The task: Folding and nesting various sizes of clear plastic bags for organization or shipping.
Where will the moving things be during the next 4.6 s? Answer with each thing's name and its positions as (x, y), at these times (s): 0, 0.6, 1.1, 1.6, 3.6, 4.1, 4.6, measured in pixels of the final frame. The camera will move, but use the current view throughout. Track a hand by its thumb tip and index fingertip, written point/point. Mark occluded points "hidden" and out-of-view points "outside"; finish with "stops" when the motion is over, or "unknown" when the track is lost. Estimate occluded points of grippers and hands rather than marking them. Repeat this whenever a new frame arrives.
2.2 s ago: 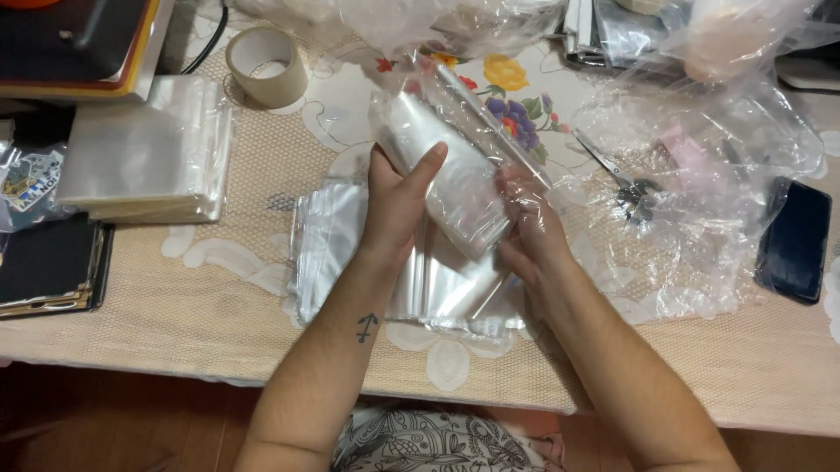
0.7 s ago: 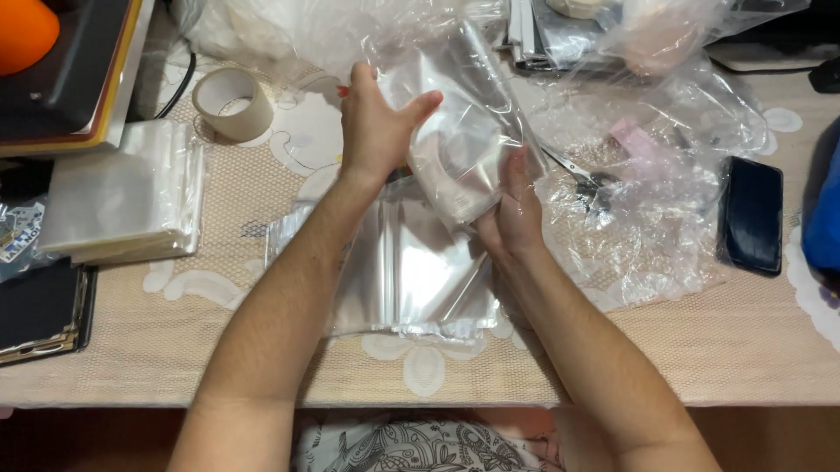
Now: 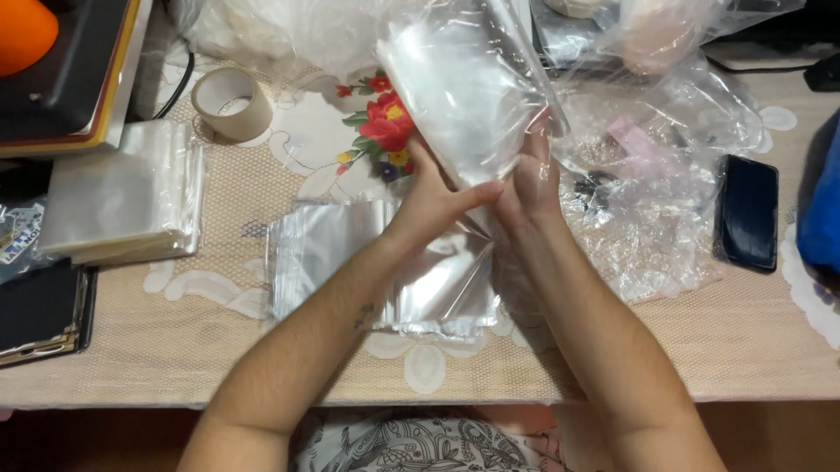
folded bundle of clear plastic bags: (466, 98) (483, 70) (473, 75) (473, 94) (392, 49) (457, 88) (439, 100)
left hand: (505, 192)/(468, 145) (515, 147)/(538, 99) (544, 204)/(540, 199) (399, 90)/(419, 91) (353, 110)/(364, 62) (372, 113)/(371, 52) (412, 80)/(410, 67)
right hand: (543, 106)/(487, 100) (542, 85)/(490, 104) (546, 76)/(512, 82) (563, 19)/(544, 19) unknown

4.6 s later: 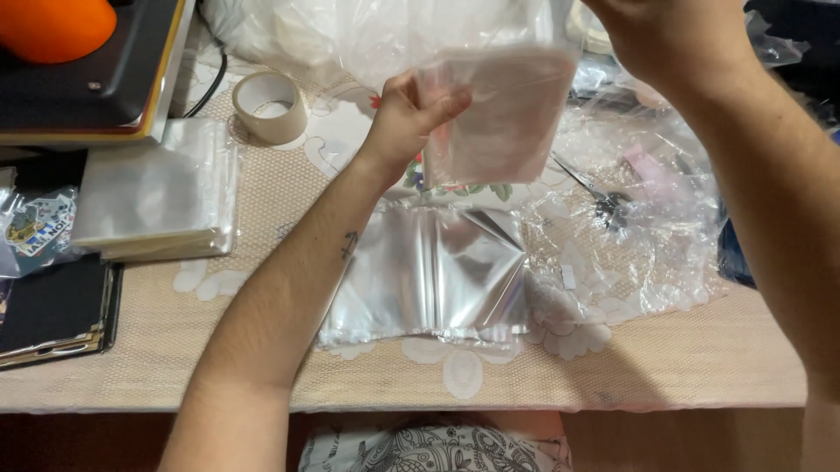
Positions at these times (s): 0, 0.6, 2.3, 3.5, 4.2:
folded bundle of clear plastic bags: (496, 115) (471, 131) (444, 98) (439, 148) (439, 148)
roll of packing tape: (270, 108) (270, 108) (270, 108) (281, 104) (456, 199)
left hand: (470, 95)/(466, 83) (443, 74)/(400, 100) outside (284, 119)/(262, 128) (403, 169)/(421, 181)
right hand: outside (548, 16)/(541, 32) (461, 64)/(498, 29) (512, 120)/(536, 88) (451, 244)/(459, 231)

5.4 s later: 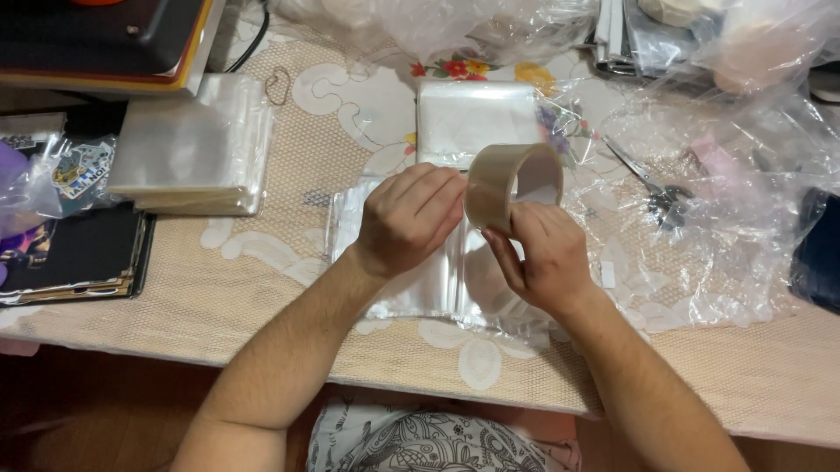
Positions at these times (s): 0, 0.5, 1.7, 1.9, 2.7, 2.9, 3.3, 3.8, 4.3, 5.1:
roll of packing tape: (513, 187) (530, 193) (526, 205) (523, 204) (498, 201) (467, 189) hidden hidden hidden (364, 124)
small piece of clear tape: hidden hidden (454, 179) (447, 179) (454, 173) (437, 149) (456, 136) (550, 123) (514, 123) (582, 192)
crumpled clear plastic wrapper: (689, 256) (689, 256) (689, 256) (689, 256) (689, 256) (689, 256) (689, 256) (689, 256) (697, 248) (696, 281)
left hand: (467, 192)/(466, 180) (482, 206)/(486, 175) (440, 159)/(443, 166) (431, 149)/(431, 154) (445, 172)/(421, 105) (439, 157)/(433, 136) (461, 150)/(443, 97) (553, 135)/(534, 114) (518, 127)/(487, 78) (579, 201)/(570, 191)
right hand: (486, 229)/(505, 230) (501, 227)/(508, 224) (494, 229)/(509, 226) (498, 225)/(513, 223) (477, 239)/(487, 226) (446, 233)/(451, 218) (389, 141)/(398, 133) (684, 218)/(696, 186) (719, 163)/(709, 199) (653, 205)/(653, 187)

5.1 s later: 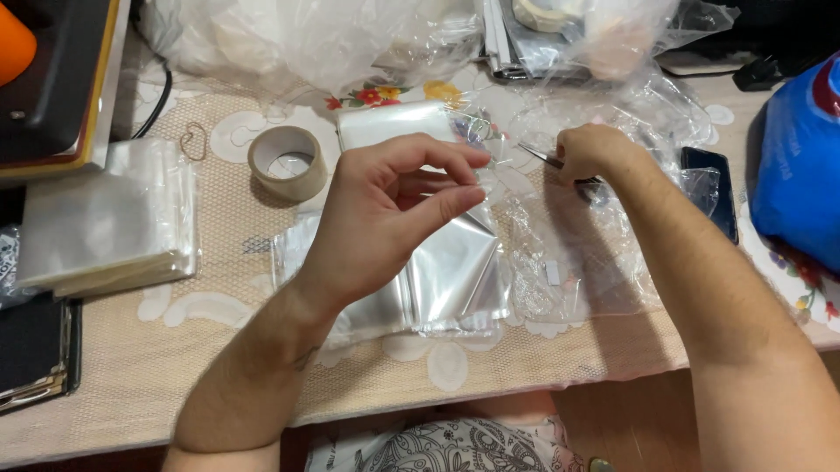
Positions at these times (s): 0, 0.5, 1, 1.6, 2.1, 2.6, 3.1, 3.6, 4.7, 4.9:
black-handled scissors: (562, 165) (557, 149) (639, 45) (476, 327) (454, 276) (486, 255) (486, 249) (487, 242) (473, 228) (464, 226)
small piece of clear tape: (483, 186) (493, 201) (494, 191) (480, 174) (454, 143) (466, 155) (477, 160) (474, 155) hidden hidden
crumpled clear plastic wrapper: (597, 243) (645, 253) stops
left hand: (482, 195)/(473, 187) (494, 208)/(489, 156) (492, 197)/(484, 189) (469, 171)/(474, 160) (441, 139)/(438, 137) (448, 158)/(444, 161) (460, 159)/(450, 168) (456, 152)/(442, 166) (257, 163)/(248, 166) (251, 158)/(217, 145)
right hand: (568, 185)/(565, 168) (556, 146)/(570, 153) (630, 40)/(618, 18) (452, 315)/(444, 308) (501, 280)/(431, 250) (468, 309)/(461, 269) (443, 281)/(466, 265) (441, 275)/(474, 266) (451, 235)/(472, 238) (451, 237)/(468, 242)

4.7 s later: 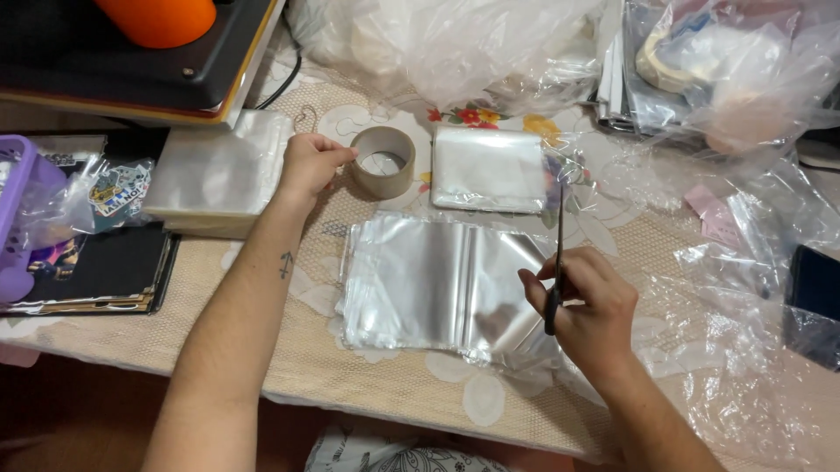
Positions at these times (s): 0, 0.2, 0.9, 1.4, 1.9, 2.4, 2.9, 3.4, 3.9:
black-handled scissors: (556, 269) (546, 265) (531, 277) (528, 284) (547, 274) (659, 237) (682, 239) stops
small piece of clear tape: hidden hidden hidden (491, 235) (498, 217) (519, 230) (537, 249) (654, 191) (645, 198)
left hand: (355, 154)/(346, 155) (352, 148)/(327, 130) (350, 150)/(305, 105) (494, 234)/(484, 222) (493, 214)/(493, 212) (514, 229)/(514, 225) (537, 247)/(541, 238) (565, 133)/(568, 139) (567, 124)/(568, 132)
right hand: (526, 269)/(547, 278) (524, 270)/(541, 280) (535, 279)/(542, 287) (556, 292)/(548, 295) (552, 303)/(557, 278) (688, 258)/(673, 261) (531, 254)/(541, 238) (628, 212)/(652, 191) (603, 225)/(643, 199)

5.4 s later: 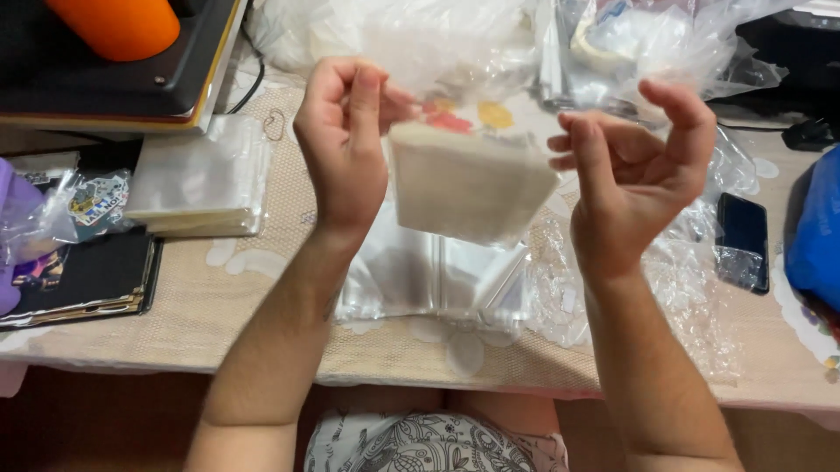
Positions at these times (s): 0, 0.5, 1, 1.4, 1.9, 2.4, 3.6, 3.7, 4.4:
folded bundle of clear plastic bags: (470, 181) (466, 252) (466, 158) (462, 174) (460, 177) (465, 169) (449, 157) stops
small piece of clear tape: (639, 85) (609, 136) hidden hidden hidden hidden (457, 168) (454, 174) (454, 185)
left hand: (369, 68)/(382, 83) (379, 130)/(394, 143) (411, 141)/(417, 154) (405, 176)/(414, 180) (404, 173)/(407, 184) (415, 160)/(419, 160) (486, 236)/(468, 189) stops
right hand: (577, 113)/(636, 96) (567, 157)/(613, 152) (521, 182)/(540, 163) (500, 206)/(512, 185) (498, 201)/(507, 177) (492, 202)/(502, 176) (457, 163)/(461, 175) (454, 168)/(457, 179) (452, 179)/(461, 182)

